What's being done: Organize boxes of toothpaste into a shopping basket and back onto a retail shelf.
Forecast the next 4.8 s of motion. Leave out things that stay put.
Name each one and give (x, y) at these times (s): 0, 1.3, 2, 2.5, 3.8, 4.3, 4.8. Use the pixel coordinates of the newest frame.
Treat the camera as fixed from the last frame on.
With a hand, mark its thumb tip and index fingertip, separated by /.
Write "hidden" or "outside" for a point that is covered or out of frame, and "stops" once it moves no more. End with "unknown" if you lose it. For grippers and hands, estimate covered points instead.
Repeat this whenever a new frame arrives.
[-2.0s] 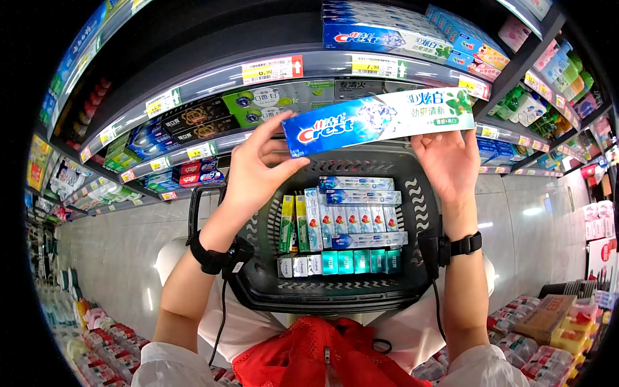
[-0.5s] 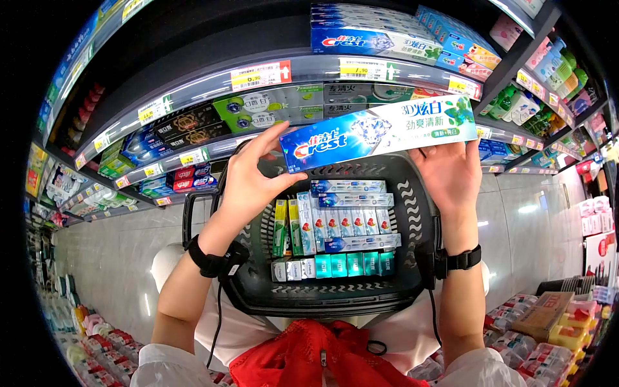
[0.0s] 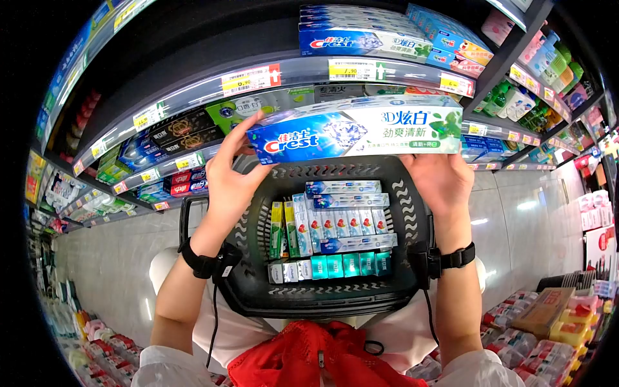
blue and white Crest toothpaste box: (356, 131) outside (362, 6) hidden hidden hidden hidden
blue and white Crest toothpaste box: (351, 201) (351, 201) (351, 201) (351, 201) (353, 190) (324, 134) (316, 135)
left hand: (277, 157)/(258, 110) outside (360, 3)/outside (412, 152)/(426, 145) (321, 193)/(321, 193) (247, 144)/(250, 127) (235, 146)/(242, 131)
right hand: (462, 150)/(430, 109) (456, 123)/(441, 89) (469, 131)/(454, 94) (484, 117)/(475, 105) (415, 135)/(412, 136) (395, 132)/(378, 132) (401, 130)/(379, 118)

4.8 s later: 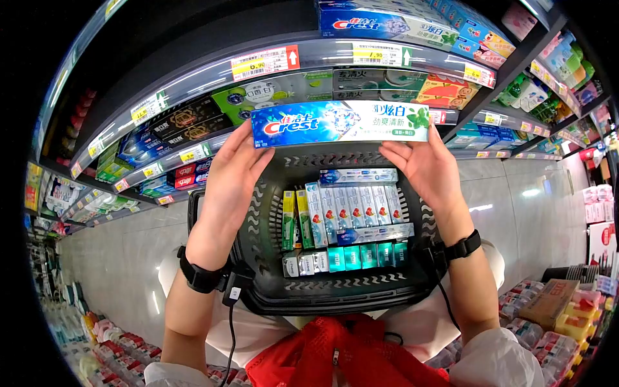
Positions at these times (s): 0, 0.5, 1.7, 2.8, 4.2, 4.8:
blue and white Crest toothpaste box: (340, 123) (340, 128) (354, 131) (373, 145) outside outside
left hand: (251, 137)/(257, 119) (253, 142)/(256, 120) (274, 157)/(281, 128) (313, 175)/(321, 161) outside outside
right hand: (433, 121)/(407, 106) (432, 123)/(410, 104) (438, 116)/(421, 95) (447, 113)/(431, 99) (505, 114)/(468, 94) (513, 127)/(481, 105)

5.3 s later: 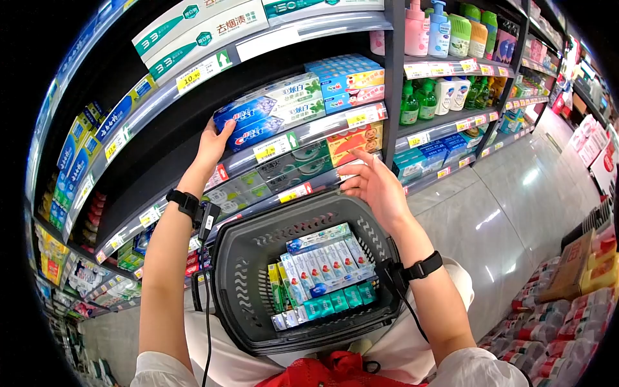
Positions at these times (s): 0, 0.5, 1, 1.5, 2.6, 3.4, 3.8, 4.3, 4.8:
blue and white Crest toothpaste box: (268, 100) (248, 94) (265, 89) stops
blue and white Crest toothpaste box: (342, 281) (342, 281) (342, 281) (342, 281) (346, 281) (299, 240) (276, 224) (293, 229) (276, 219)
left hand: (233, 117)/(224, 111) (219, 112)/(213, 98) (230, 104)/(229, 89) (232, 102)/(232, 87) (318, 294)/(326, 278) (249, 228)/(260, 229) (224, 226)/(242, 222) (237, 230)/(260, 234) (226, 228)/(239, 222)
right hand: (375, 153)/(354, 150) (378, 153)/(358, 148) (369, 149)/(349, 145) (369, 151)/(349, 147) (382, 143)/(359, 141) (333, 184)/(332, 193) (314, 178)/(306, 187) (333, 181)/(322, 187) (317, 182)/(309, 180)

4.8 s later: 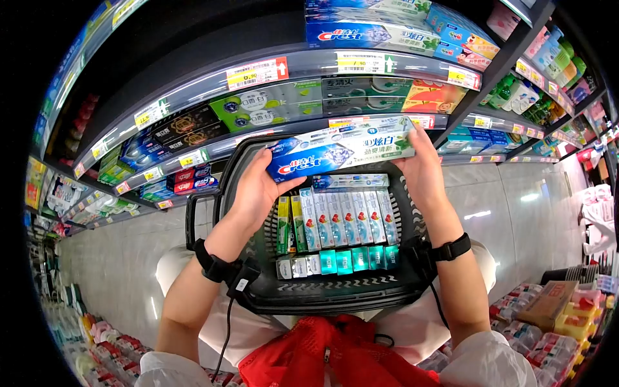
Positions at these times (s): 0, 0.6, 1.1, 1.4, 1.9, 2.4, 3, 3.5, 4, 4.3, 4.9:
blue and white Crest toothpaste box: (340, 150) (333, 154) (335, 157) (338, 156) (343, 156) (341, 156) (340, 156) (354, 150) outside (376, 2) (387, 5)
left hand: (267, 145)/(285, 141) (259, 143)/(282, 147) (261, 148)/(282, 152) (265, 148)/(284, 154) (269, 148)/(291, 159) (269, 149)/(292, 157) (267, 149)/(289, 159) (282, 160)/(285, 146) outside outside outside
right hand: (418, 126)/(399, 118) (401, 130)/(389, 132) (403, 132)/(394, 121) (405, 134)/(396, 118) (408, 128)/(396, 128) (405, 129)/(396, 135) (406, 127)/(395, 124) (427, 117)/(408, 107) (475, 120)/(451, 101) (478, 120)/(457, 101) (480, 125)/(461, 105)

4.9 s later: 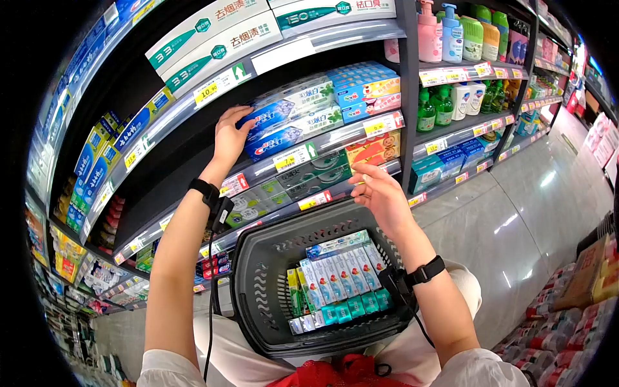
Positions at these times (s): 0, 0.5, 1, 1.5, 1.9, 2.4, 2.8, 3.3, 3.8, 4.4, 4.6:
blue and white Crest toothpaste box: (288, 106) (293, 101) (290, 102) (287, 103) (273, 108) stops
blue and white Crest toothpaste box: (338, 244) (338, 244) (338, 244) (338, 244) (338, 244) (337, 250) (318, 260) (286, 223) (287, 216) (294, 220) (294, 219)
left hand: (252, 118)/(250, 107) (291, 97)/(274, 79) (286, 109)/(275, 84) (283, 110)/(274, 85) (331, 206)/(341, 191) (328, 266)/(322, 255) (299, 261)/(297, 259) (239, 235)/(245, 228) (241, 237)/(237, 221) (250, 240)/(246, 225) (249, 240)/(249, 226)
right hand: (367, 173)/(354, 163) (387, 171)/(372, 160) (399, 175)/(384, 163) (404, 177)/(389, 165) (405, 169)/(389, 158) (378, 169)/(366, 162) (341, 199)/(344, 200) (320, 198)/(314, 213) (335, 192)/(318, 202) (341, 192)/(325, 201) (340, 189)/(322, 202)

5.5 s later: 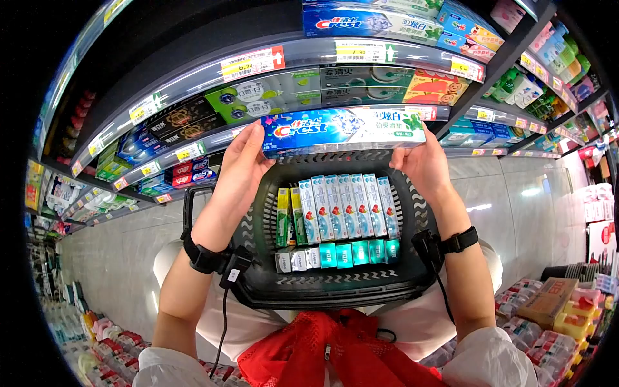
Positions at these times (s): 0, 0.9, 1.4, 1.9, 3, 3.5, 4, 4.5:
blue and white Crest toothpaste box: (343, 130) (358, 132) outside outside (370, 2) (366, 1) (366, 1) hidden
left hand: (254, 122)/(271, 120) (308, 172)/(300, 144) outside outside outside (288, 136)/(288, 118) (239, 177)/(238, 162) (221, 187)/(231, 174)
right hand: (421, 122)/(394, 126) (424, 114)/(407, 102) (455, 103)/(427, 85) (445, 104)/(419, 86) (438, 106)/(412, 88) (441, 142)/(434, 137) (419, 174)/(424, 179) (429, 193)/(429, 197)

